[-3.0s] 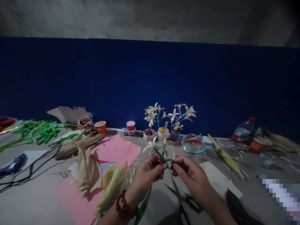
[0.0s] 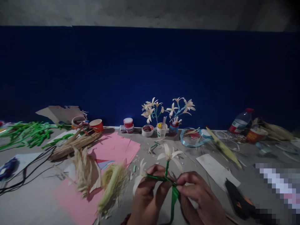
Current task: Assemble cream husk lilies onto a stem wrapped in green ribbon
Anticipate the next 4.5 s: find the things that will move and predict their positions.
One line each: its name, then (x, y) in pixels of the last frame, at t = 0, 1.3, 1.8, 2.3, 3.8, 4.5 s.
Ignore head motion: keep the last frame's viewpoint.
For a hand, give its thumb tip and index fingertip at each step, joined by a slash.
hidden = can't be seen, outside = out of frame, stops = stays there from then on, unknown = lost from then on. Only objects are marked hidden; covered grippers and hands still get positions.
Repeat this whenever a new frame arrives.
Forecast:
forked green-ribbon stem with cream husk lilies: (165, 178) (164, 175) (163, 172) (164, 171) (163, 173) (163, 173)
left hand: (169, 179)/(176, 181) (171, 184)/(171, 187) (168, 183)/(169, 184) (169, 182)/(171, 181) (168, 178)/(171, 179) (170, 180)/(174, 180)

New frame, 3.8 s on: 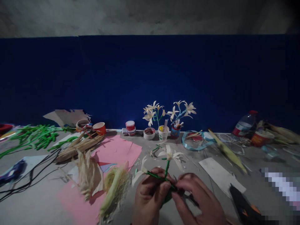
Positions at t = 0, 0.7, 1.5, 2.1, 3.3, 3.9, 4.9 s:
forked green-ribbon stem with cream husk lilies: (164, 177) (164, 177) (167, 183) (170, 180) (167, 181) (167, 181) (166, 185)
left hand: (168, 182)/(171, 183) (171, 184)/(175, 184) (177, 194)/(176, 190) (182, 197)/(181, 193) (177, 192)/(176, 187) (172, 191)/(169, 193) (173, 195)/(169, 196)
right hand: (178, 193)/(176, 192) (179, 189)/(176, 192) (174, 189)/(175, 183) (174, 189)/(176, 182) (169, 185)/(177, 182) (169, 183)/(175, 183) (167, 192)/(168, 188)

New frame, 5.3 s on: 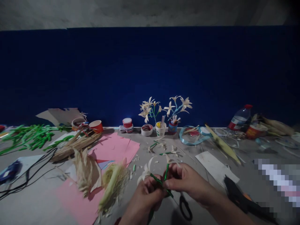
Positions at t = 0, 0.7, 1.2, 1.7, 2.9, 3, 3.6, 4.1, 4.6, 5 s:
forked green-ribbon stem with cream husk lilies: (162, 181) (161, 180) (161, 180) (159, 179) (151, 171) (151, 170) (157, 175) (158, 174) (156, 173) (155, 172)
single cream husk lily with short green stem: (170, 152) (170, 152) (170, 152) (170, 152) (172, 155) (171, 162) (174, 168) (168, 167) (169, 167) (174, 166)
left hand: (170, 187)/(163, 187) (168, 190)/(167, 188) (168, 191)/(161, 195) (167, 187)/(165, 192) unknown
right hand: (163, 186)/(166, 183) (164, 186)/(164, 182) (161, 187)/(161, 187) (162, 185)/(166, 182) (173, 162)/(166, 159) (177, 169)/(168, 164) (172, 176)/(178, 168) (170, 173)/(174, 159) (170, 175)/(173, 168) (170, 179)/(176, 165)

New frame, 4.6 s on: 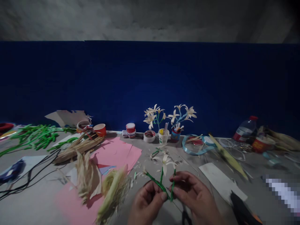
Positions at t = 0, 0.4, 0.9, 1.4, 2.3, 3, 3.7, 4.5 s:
single cream husk lily with short green stem: (174, 177) (179, 176) (177, 180) (172, 178) (169, 178) (172, 194) (159, 183) (181, 187)
right hand: (174, 186)/(177, 178) (175, 190)/(180, 175) (171, 193)/(172, 187) (170, 192)/(175, 194) (171, 193)/(170, 194) (177, 204)/(174, 197) (171, 196)/(170, 194) (180, 206)/(182, 200)

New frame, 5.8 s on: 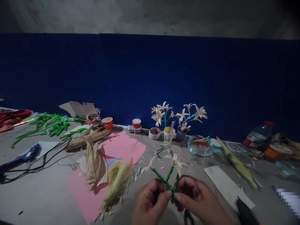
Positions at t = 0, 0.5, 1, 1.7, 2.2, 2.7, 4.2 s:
single cream husk lily with short green stem: (177, 178) (178, 177) (177, 176) (178, 176) (177, 177) (178, 177) (182, 183)

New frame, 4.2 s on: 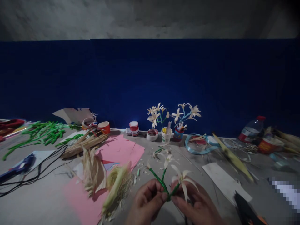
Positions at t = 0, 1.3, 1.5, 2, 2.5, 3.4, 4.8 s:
single cream husk lily with short green stem: (180, 182) (183, 176) (190, 186) (193, 193) (182, 192) (182, 184) (179, 182)
left hand: (168, 192)/(162, 196) (164, 192)/(159, 196) (165, 191)/(159, 196) (169, 193)/(163, 197) (173, 192)/(167, 199) (174, 191)/(168, 199) (172, 189)/(167, 195)
right hand: (174, 196)/(171, 193) (179, 186)/(181, 188) (179, 186)/(181, 189) (178, 195)/(178, 193) (177, 197)/(178, 190) (174, 193)/(175, 192) (172, 191)/(172, 189)

